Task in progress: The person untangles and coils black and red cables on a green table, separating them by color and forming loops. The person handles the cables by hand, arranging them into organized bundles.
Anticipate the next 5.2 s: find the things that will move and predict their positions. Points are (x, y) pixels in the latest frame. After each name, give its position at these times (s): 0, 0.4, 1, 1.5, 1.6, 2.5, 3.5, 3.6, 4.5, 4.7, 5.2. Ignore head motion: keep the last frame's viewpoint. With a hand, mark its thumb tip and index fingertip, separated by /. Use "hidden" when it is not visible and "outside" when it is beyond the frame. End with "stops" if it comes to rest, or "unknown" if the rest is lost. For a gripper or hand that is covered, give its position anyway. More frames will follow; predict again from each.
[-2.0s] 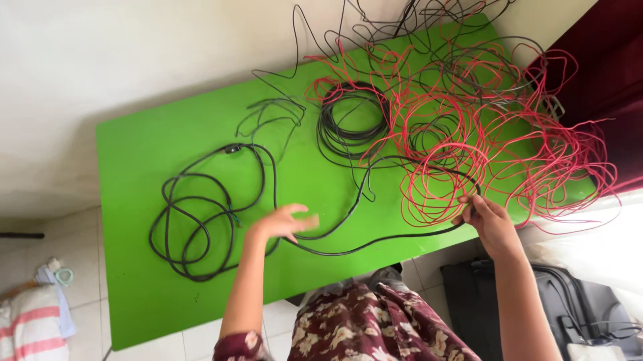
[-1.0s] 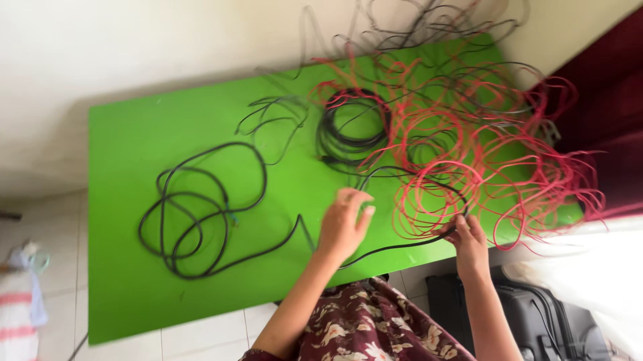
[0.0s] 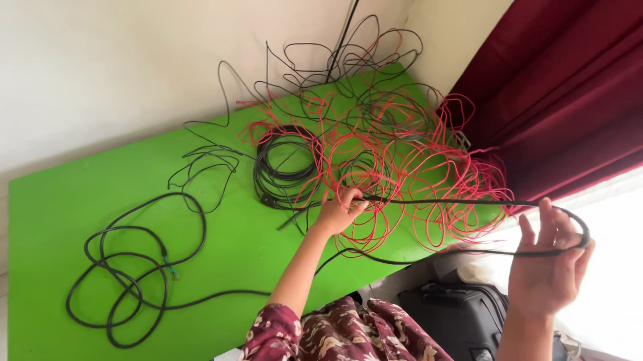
thick black power cable with plug: (251, 292) (241, 285) (260, 284) (264, 290) (267, 291) (269, 283) (264, 283) (264, 284) (235, 294) (240, 288) (300, 275)
tangled thin red wire: (402, 170) (413, 178) (413, 178) (411, 175) (411, 172) (415, 173) (413, 168) (418, 171) stops
left hand: (364, 206)/(358, 196) (404, 222)/(397, 251) (390, 314)/(380, 303) (395, 260)/(399, 223) (393, 242)/(396, 221) (423, 218)/(429, 240) (393, 268)/(408, 241) (375, 256)/(395, 232) (306, 224)/(308, 209) (313, 221)/(309, 209) (328, 189)/(332, 181)
right hand: (573, 250)/(553, 242) (406, 315)/(404, 309) (420, 215)/(402, 230) (427, 208)/(424, 218) (442, 203)/(437, 211) (383, 300)/(386, 297) (490, 203)/(438, 202) (495, 204)/(445, 204) (435, 212)/(421, 208) (442, 213)/(428, 211) (497, 232)/(478, 242)

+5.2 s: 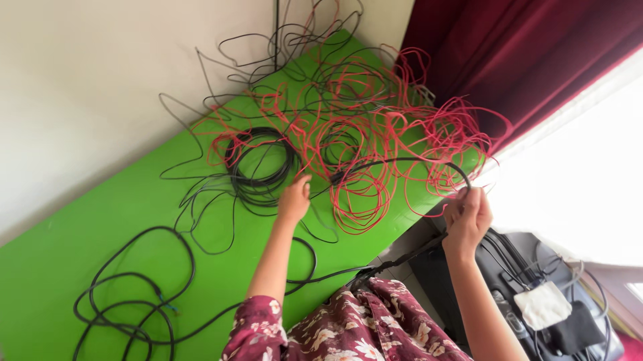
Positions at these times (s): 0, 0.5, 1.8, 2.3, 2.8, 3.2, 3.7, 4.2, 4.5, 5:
thick black power cable with plug: (296, 281) (284, 260) (279, 263) (313, 273) (261, 293) (247, 314) (159, 311) (169, 295) (168, 299) (181, 289)
tangled thin red wire: (387, 145) (387, 145) (394, 142) (386, 129) (314, 156) stops
left hand: (308, 184)/(310, 175) (398, 198)/(398, 217) (352, 227)/(369, 213) (310, 203)/(321, 186) (345, 222)/(343, 226) (333, 278)/(326, 273) (160, 283)/(172, 286) (190, 302)/(188, 297) (238, 336)/(215, 327) (217, 355)/(195, 337)
right hand: (477, 189)/(461, 202) (384, 250)/(383, 249) (412, 176)/(403, 175) (430, 154)/(425, 147) (403, 205)/(392, 203) (374, 184)/(362, 177) (253, 186)/(249, 178) (220, 248)/(216, 242) (240, 293)/(234, 286) (237, 329)/(231, 321)

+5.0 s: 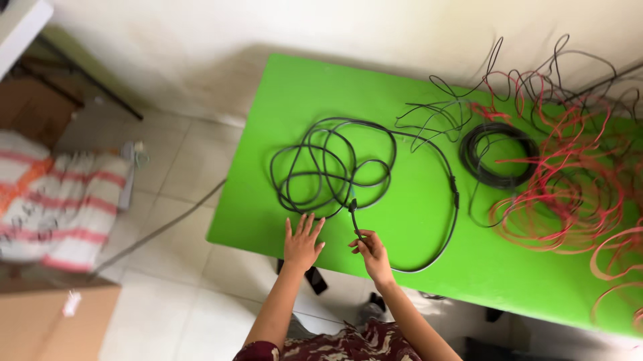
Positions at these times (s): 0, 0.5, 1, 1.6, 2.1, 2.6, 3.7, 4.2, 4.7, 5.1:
thick black power cable with plug: (352, 180) (350, 176) (360, 170) (354, 120) (342, 114) (318, 123) (238, 161) (248, 168) (188, 200) (156, 221)
left hand: (324, 244)/(323, 218) (294, 238)/(306, 215) (289, 202)/(303, 181) (308, 134)/(316, 113) (315, 134)/(327, 118) (233, 247)/(244, 255) (100, 291)/(101, 307) (149, 312)/(168, 326) (112, 343)/(134, 357) (69, 347)/(93, 356)
right hand: (359, 244)/(358, 234) (322, 234)/(330, 237) (324, 205)/(329, 206) (305, 196)/(299, 196) (256, 225)/(252, 220) (204, 258)/(204, 249) (140, 285)/(155, 283) (147, 309)/(151, 306) (158, 351)/(182, 337) (120, 331)/(107, 317)

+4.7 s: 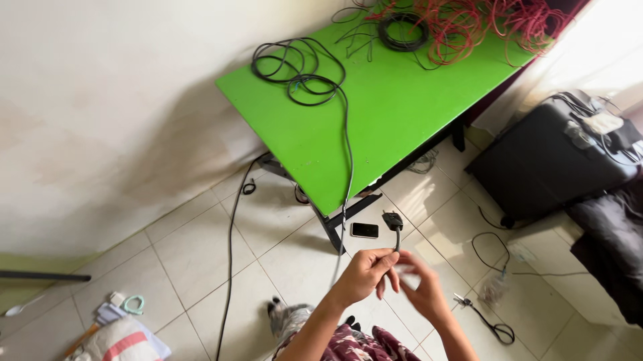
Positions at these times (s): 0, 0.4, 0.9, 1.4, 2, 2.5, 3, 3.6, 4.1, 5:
thick black power cable with plug: (345, 130) (350, 148) (324, 177) (333, 187) (350, 152) (361, 149) (358, 144) (350, 129) (345, 127) (342, 119)
left hand: (395, 254)/(409, 257) (380, 284)/(389, 287) (326, 303)/(332, 292) (319, 287)/(327, 274) (370, 231)/(383, 220) (392, 231)/(387, 221) (388, 220)/(382, 211) (385, 232)/(370, 207) (391, 250)/(382, 230) (363, 216)/(362, 236)
right hand: (395, 280)/(398, 252) (385, 255)/(373, 249) (365, 260)/(359, 257) (362, 283)/(348, 269) (382, 259)/(381, 254) (399, 243)/(389, 269) (393, 244)/(386, 262) (392, 219)/(378, 237) (400, 205)/(392, 223) (390, 202)/(391, 184)

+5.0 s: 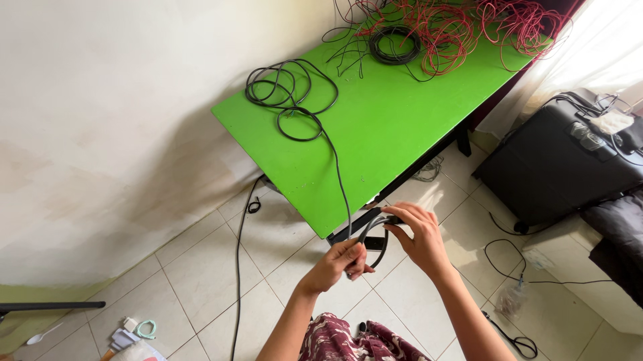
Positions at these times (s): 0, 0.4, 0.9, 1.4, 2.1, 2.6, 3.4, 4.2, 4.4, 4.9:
left hand: (358, 245)/(358, 265) (350, 226)/(362, 238) (351, 218)/(369, 219) (343, 219)/(355, 212) (347, 221)/(360, 217) (346, 209)/(357, 212) (349, 200)/(356, 191) (356, 213)/(371, 204) (356, 220)/(371, 211) (359, 225)/(370, 212)
right hand: (385, 227)/(386, 209) (395, 225)/(386, 220) (410, 226)/(395, 219) (377, 236)/(369, 222) (386, 229)/(377, 224) (384, 239)/(395, 212) (378, 253)/(368, 240) (397, 231)/(384, 241) (404, 221)/(381, 233) (382, 242)/(379, 230)

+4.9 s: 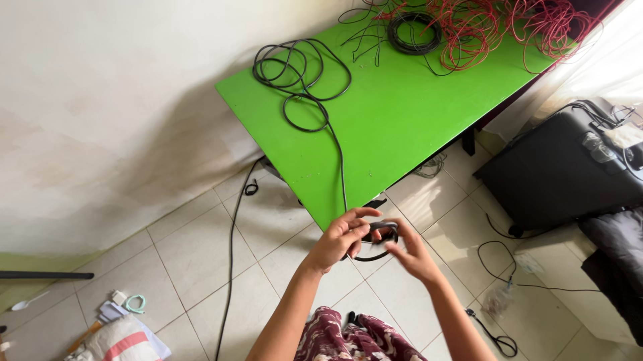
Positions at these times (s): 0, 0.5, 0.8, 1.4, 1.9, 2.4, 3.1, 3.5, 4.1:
thick black power cable with plug: (337, 140) (335, 130) (321, 111) (322, 112) (325, 117) (321, 135) (317, 92) (319, 79) (322, 92)
left hand: (366, 226)/(378, 214) (335, 213)/(341, 214) (328, 163)/(334, 159) (343, 127)/(347, 129) (364, 98)/(367, 99) (362, 103)/(363, 102) (338, 104)/(333, 109) (337, 97)/(332, 83) (328, 122)/(339, 124)
right hand: (388, 245)/(385, 231) (394, 187)/(391, 199) (354, 180)/(356, 182) (372, 150)/(374, 140) (416, 134)/(417, 132) (426, 141)/(429, 138) (346, 107)/(342, 107) (374, 104)/(367, 102) (345, 168)/(341, 161)

